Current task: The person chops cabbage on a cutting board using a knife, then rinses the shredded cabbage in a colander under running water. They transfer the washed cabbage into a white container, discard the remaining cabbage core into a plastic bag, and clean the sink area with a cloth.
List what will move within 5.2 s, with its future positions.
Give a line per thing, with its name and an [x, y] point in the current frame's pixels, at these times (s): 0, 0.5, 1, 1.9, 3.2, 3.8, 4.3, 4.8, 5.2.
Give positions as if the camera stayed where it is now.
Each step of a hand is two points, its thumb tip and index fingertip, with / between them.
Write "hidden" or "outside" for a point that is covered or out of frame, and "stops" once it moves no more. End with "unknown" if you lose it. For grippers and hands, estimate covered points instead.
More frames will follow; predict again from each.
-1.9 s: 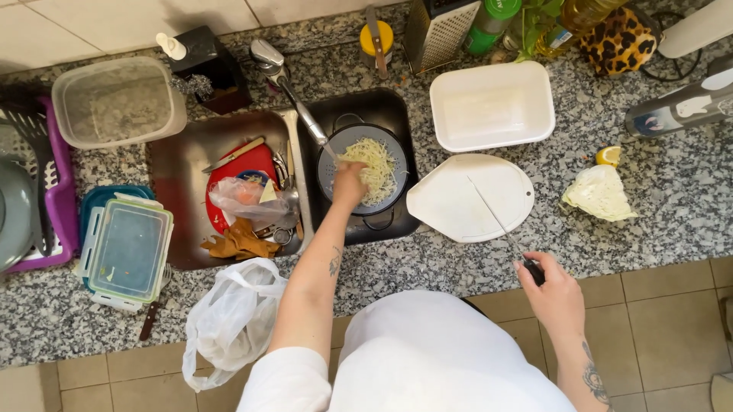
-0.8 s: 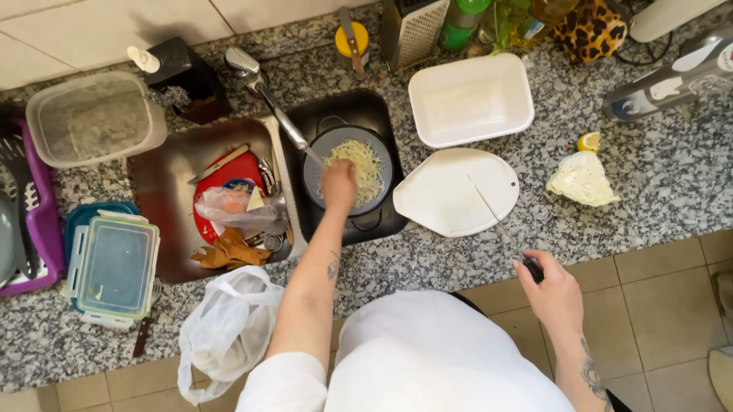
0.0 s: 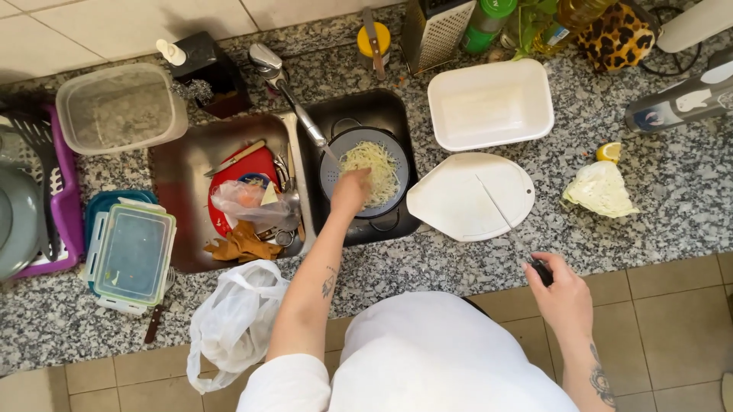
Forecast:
large kitchen knife with black handle: [514, 231] [508, 235] [507, 215] [516, 220] stops
blue-grey colander: [364, 172] [364, 172] [364, 172] [364, 172] [342, 182] [362, 162] [355, 172] [373, 155] [359, 171]
shredded cabbage: [371, 171] [368, 173] [368, 173] [368, 173] [343, 183] [352, 175] [343, 180] [358, 166] [349, 176]
left hand: [367, 183]/[368, 170] [299, 138]/[297, 128] [261, 84]/[269, 39] [328, 195]/[308, 183] [286, 223]/[268, 196] [240, 183]/[231, 172] [251, 176]/[251, 163] [225, 178]/[226, 161] [240, 174]/[240, 158]
right hand: [524, 270]/[535, 260] [518, 271]/[530, 259] [518, 236]/[523, 218] [426, 198]/[418, 191] [364, 209]/[390, 195] [383, 214]/[396, 191] [381, 218]/[387, 201] [394, 204]/[402, 193] [381, 215]/[389, 200]

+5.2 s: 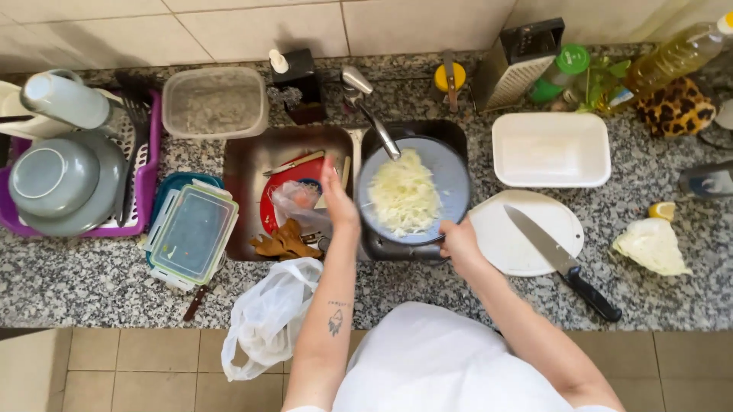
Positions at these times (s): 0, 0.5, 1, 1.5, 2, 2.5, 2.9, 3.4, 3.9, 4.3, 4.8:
blue-grey colander: [413, 190] [422, 192] [423, 189] [426, 208] [426, 199] [429, 192] [418, 180] [414, 180] [419, 173] [423, 166] [425, 160]
shredded cabbage: [403, 193] [404, 195] [407, 198] [400, 212] [421, 183] [431, 178] [528, 126] [530, 155] stops
left hand: [328, 168]/[326, 155] [374, 173]/[360, 169] [400, 237]/[377, 215] [405, 251]/[377, 227] [404, 241]/[375, 216] [403, 232]/[376, 207] [397, 223]/[370, 201] [395, 222]/[365, 203] [399, 215]/[370, 196] [401, 208]/[371, 190] [404, 203]/[376, 182]
right hand: [440, 230]/[447, 218] [450, 237]/[458, 223] [423, 235]/[406, 182] [407, 238]/[391, 212] [425, 211]/[415, 178] [423, 206]/[424, 171] [519, 150]/[522, 128] [551, 179]/[525, 155] [552, 181]/[525, 137] [547, 190]/[525, 151] [546, 189]/[527, 139]

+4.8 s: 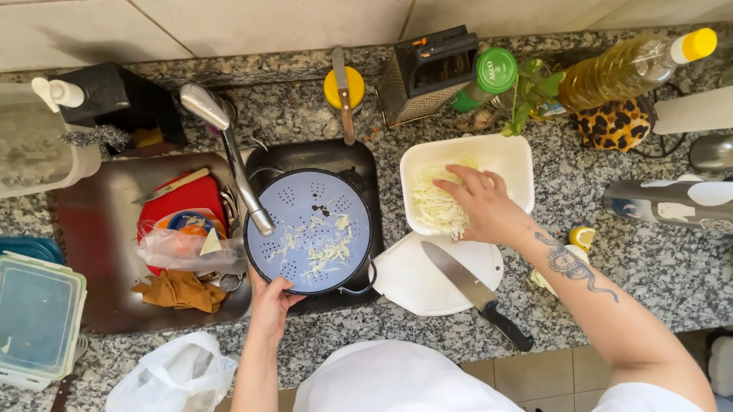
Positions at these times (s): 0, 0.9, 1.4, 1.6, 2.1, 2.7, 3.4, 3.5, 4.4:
blue-grey colander: [308, 231] [303, 233] [304, 233] [305, 234] [304, 233] [304, 235] [302, 237] [300, 238] [222, 307]
chrome faucet lever: [205, 106] [205, 106] [205, 106] [205, 106] [205, 106] [205, 106] [205, 106] [205, 106] [188, 110]
left hand: [289, 283]/[257, 247] [284, 285]/[254, 251] [284, 286]/[250, 255] [284, 285]/[249, 254] [282, 286]/[248, 254] [283, 286]/[249, 254] [281, 288]/[247, 256] [280, 290]/[248, 258] [204, 372]/[174, 329]
right hand: [460, 240]/[439, 182] [447, 155]/[450, 139] [445, 158]/[451, 141] [449, 154]/[452, 139] [447, 160]/[448, 137] [441, 157]/[447, 144] [452, 144]/[455, 140] [429, 155]/[435, 156] [219, 134]/[168, 98]

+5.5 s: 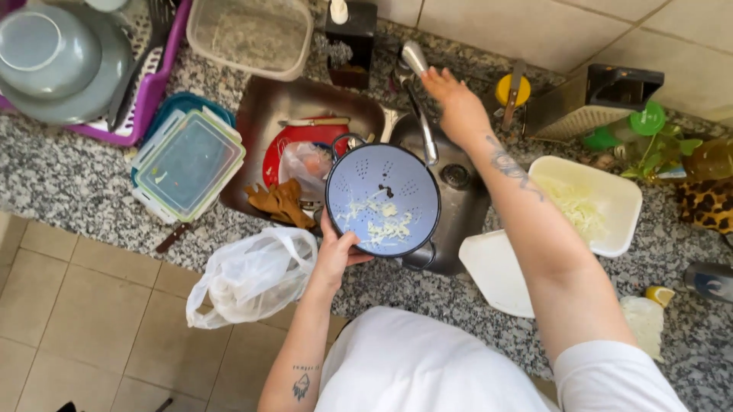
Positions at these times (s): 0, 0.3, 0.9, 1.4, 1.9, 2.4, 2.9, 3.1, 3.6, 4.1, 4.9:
blue-grey colander: [383, 200] [397, 207] [409, 207] [410, 211] [416, 213] [415, 212] [419, 213] [422, 213] [419, 211] [419, 204] [418, 198]
left hand: [354, 237]/[330, 203] [370, 242]/[345, 207] [374, 246]/[350, 205] [375, 246]/[354, 204] [379, 246]/[358, 204] [378, 245]/[356, 203] [381, 248]/[361, 202] [384, 247]/[364, 202] [380, 244]/[361, 202] [381, 236]/[362, 207] [389, 230]/[369, 199]
right hand: [461, 115]/[422, 74] [411, 201]/[404, 186] [372, 213]/[364, 191] [402, 197]/[393, 203] [404, 213]/[401, 218] [378, 219]/[372, 186] [386, 241]/[390, 211] [396, 212]/[402, 181] [389, 226]/[380, 205] [391, 251]/[397, 252] [610, 191]/[607, 189]

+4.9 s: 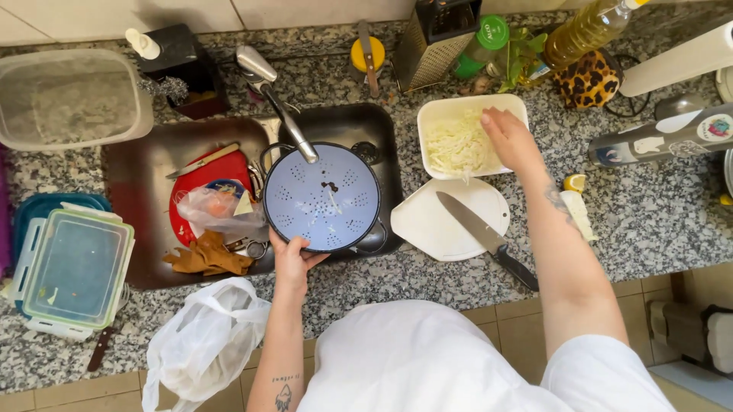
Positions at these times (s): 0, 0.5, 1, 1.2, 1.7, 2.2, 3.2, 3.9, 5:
blue-grey colander: [322, 198] [322, 198] [322, 199] [326, 199] [337, 194] [334, 182] [352, 192] [341, 182] [341, 182]
shredded cabbage: [457, 143] [460, 141] [460, 140] [466, 138] [466, 138] [466, 138] [466, 138] [479, 138] [472, 139]
left hand: [305, 242]/[276, 220] [304, 244]/[274, 222] [306, 244]/[275, 221] [307, 242]/[275, 221] [314, 241]/[280, 217] [321, 223]/[288, 205] [317, 184]/[303, 170] [467, 147]/[481, 121] [454, 145]/[466, 122]
right hand: [482, 117]/[484, 114] [478, 152]/[472, 119] [490, 148]/[482, 118] [479, 142]/[472, 115] [326, 232]/[320, 204] [378, 211]/[372, 207] [514, 131]/[502, 117] [499, 144]/[493, 116] [519, 120]/[512, 113]

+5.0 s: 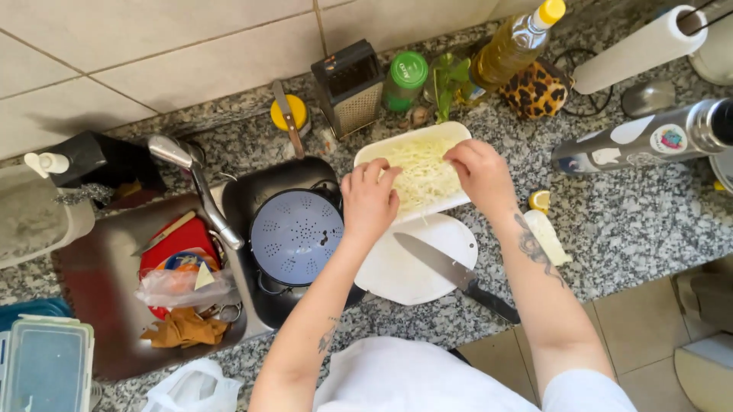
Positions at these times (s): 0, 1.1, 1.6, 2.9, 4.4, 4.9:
cabbage wedge: [545, 236] [545, 236] [545, 236] [480, 259] outside outside
white plastic bag: [192, 389] [192, 389] [192, 389] [196, 398] [156, 362] [148, 324]
left hand: [390, 197]/[396, 173] [392, 204]/[395, 170] [383, 252]/[380, 230] outside outside outside
right hand: [454, 160]/[444, 155] [448, 182]/[419, 165] [384, 228]/[386, 208] [485, 277]/[467, 236] outside outside

